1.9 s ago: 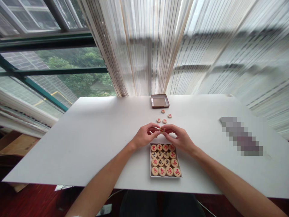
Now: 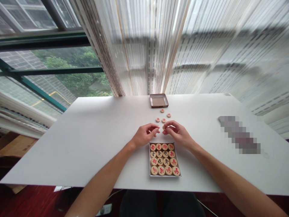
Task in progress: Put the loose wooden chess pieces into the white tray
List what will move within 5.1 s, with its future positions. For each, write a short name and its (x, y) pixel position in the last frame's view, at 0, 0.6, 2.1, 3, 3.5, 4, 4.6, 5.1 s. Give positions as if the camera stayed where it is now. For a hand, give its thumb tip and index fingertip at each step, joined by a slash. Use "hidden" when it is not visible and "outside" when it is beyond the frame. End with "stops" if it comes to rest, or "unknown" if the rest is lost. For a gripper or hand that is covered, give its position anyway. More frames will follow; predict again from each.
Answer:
round wooden chess piece with red character: (164, 127) (165, 128) (158, 147) (153, 153) stops
left hand: (159, 130)/(160, 128) (160, 130)/(160, 129) (157, 147)/(159, 142) (157, 146)/(159, 142) (157, 145)/(159, 141) (157, 143)/(159, 141) (155, 128)/(156, 128) (155, 129)/(156, 128)
right hand: (166, 128)/(165, 127) (165, 130)/(164, 126) (162, 147)/(159, 149) (155, 153)/(156, 153) (159, 153)/(159, 155) (158, 158)/(158, 162) (174, 119)/(172, 118) (166, 123)/(163, 120)

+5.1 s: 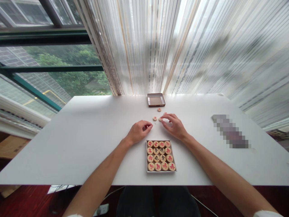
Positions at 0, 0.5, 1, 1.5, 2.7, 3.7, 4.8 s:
round wooden chess piece with red character: (155, 119) (154, 119) (157, 123) stops
left hand: (151, 127)/(153, 126) (152, 127)/(153, 127) (151, 127)/(152, 127) (151, 128)/(153, 127) (161, 124)/(160, 122) (159, 126)/(158, 122) (159, 126)/(158, 123)
right hand: (163, 121)/(160, 118) (159, 125)/(154, 119) (158, 127)/(157, 125) (160, 127)/(158, 123) stops

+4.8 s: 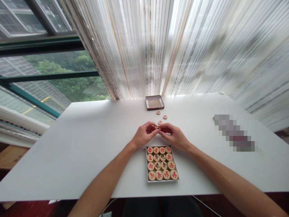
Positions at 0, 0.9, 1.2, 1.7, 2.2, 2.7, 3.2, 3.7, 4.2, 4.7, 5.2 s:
round wooden chess piece with red character: (158, 128) (159, 128) (159, 129) (160, 130) (158, 128) (158, 132) (159, 130) (161, 129) (163, 127) (163, 137) (157, 158)
right hand: (160, 132)/(158, 128) (160, 132)/(158, 126) (161, 131)/(159, 127) (162, 129)/(160, 127) (160, 132)/(159, 127) (159, 135)/(158, 130) (160, 133)/(159, 128) (160, 131)/(161, 131) (164, 128)/(162, 126) (164, 139)/(162, 138) (159, 163)/(157, 163)

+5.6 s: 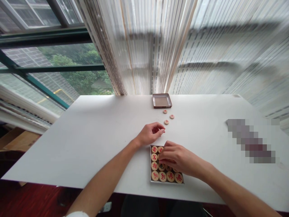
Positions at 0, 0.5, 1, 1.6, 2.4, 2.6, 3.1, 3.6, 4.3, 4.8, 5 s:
round wooden chess piece with red character: (172, 117) (172, 117) (172, 117) (172, 117) (174, 120) (168, 128) (166, 129) stops
right hand: (161, 162)/(160, 164) (163, 159)/(162, 160) (169, 154)/(166, 156) (176, 121)/(172, 113) (176, 123)/(174, 120) (169, 131)/(167, 126) (166, 134)/(165, 128) (167, 132)/(164, 127) stops

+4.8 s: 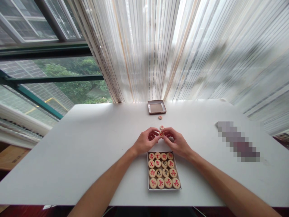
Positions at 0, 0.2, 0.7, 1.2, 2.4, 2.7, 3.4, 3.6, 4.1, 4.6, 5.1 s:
round wooden chess piece with red character: (161, 134) (161, 134) (161, 134) (161, 135) (161, 134) (162, 134) (170, 157) (170, 165) (164, 163) stops
left hand: (162, 137)/(161, 133) (161, 137)/(161, 133) (162, 139)/(162, 133) (162, 138)/(162, 133) (161, 136)/(161, 134) (161, 136)/(161, 134) (166, 156)/(165, 152) (166, 156)/(165, 152) (165, 154)/(165, 151) stops
right hand: (163, 137)/(162, 133) (163, 136)/(162, 133) (162, 136)/(163, 134) (163, 136)/(162, 133) (162, 137)/(161, 134) (162, 136)/(162, 134) (177, 158)/(174, 157) (174, 166)/(171, 165) (169, 166)/(167, 166) (167, 166)/(165, 169) (167, 164)/(166, 168)

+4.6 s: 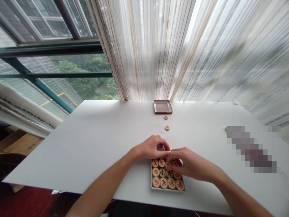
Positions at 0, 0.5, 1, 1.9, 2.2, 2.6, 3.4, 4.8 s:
round wooden chess piece with red character: (167, 128) (167, 128) (167, 128) (167, 128) (167, 128) (167, 128) (167, 134) (166, 134)
left hand: (168, 155)/(169, 152) (167, 154)/(170, 152) (170, 154)/(170, 152) (172, 163)/(171, 153) (171, 161)/(171, 153) (166, 139)/(165, 140) (165, 135)/(165, 136) (166, 137)/(164, 133)
right hand: (171, 166)/(169, 170) (172, 165)/(170, 169) (175, 155)/(174, 157) (179, 129)/(177, 128) (179, 127)/(177, 127) (169, 133)/(166, 126) (169, 136)/(167, 133) (168, 137)/(165, 133)

